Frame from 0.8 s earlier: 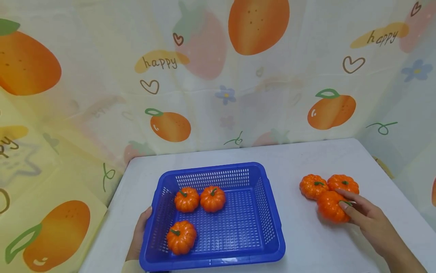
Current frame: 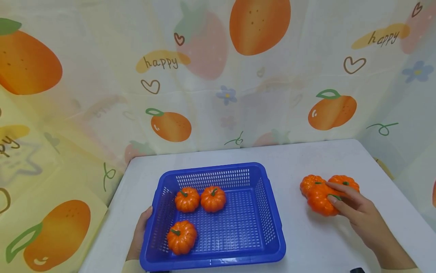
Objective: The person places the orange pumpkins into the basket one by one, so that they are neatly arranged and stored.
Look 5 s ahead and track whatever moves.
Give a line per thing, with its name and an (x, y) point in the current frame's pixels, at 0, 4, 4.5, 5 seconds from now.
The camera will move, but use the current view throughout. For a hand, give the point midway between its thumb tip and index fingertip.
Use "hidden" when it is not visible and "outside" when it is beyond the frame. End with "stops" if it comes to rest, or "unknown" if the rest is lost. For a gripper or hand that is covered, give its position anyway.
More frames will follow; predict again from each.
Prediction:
small orange pumpkin: (324, 199) (237, 204) (226, 199) (214, 199)
right hand: (322, 189) (233, 194) (221, 189) (208, 188)

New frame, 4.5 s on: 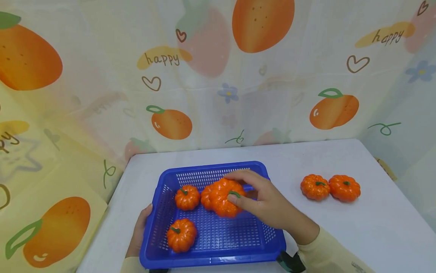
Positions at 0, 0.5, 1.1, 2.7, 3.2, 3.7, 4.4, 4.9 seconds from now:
small orange pumpkin: (226, 198) (214, 197) (207, 197) (202, 206) (207, 228) (211, 233) (213, 236) (213, 237)
right hand: (222, 187) (209, 186) (201, 185) (194, 198) (196, 220) (201, 228) (205, 232) (204, 231)

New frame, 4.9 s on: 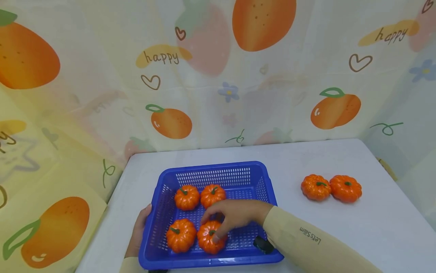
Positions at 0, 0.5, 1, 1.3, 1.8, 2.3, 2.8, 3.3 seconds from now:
right hand: (203, 231) (203, 223) (205, 210) (207, 201) (221, 190) (232, 184) (244, 179) (253, 176)

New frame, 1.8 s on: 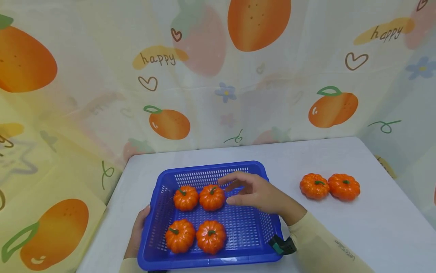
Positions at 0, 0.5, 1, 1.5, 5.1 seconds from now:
small orange pumpkin: (314, 186) (314, 186) (314, 186) (314, 186) (306, 190)
left hand: (156, 203) (156, 203) (157, 203) (157, 202) (272, 140)
right hand: (219, 190) (230, 184) (242, 178) (251, 176) (297, 177)

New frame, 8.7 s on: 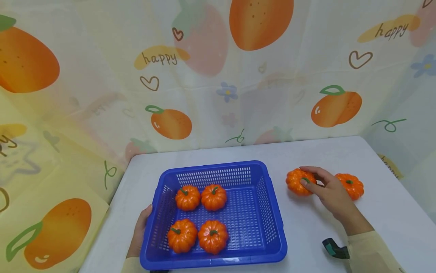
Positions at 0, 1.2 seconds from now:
small orange pumpkin: (300, 182) (288, 176)
right hand: (295, 173) (284, 167)

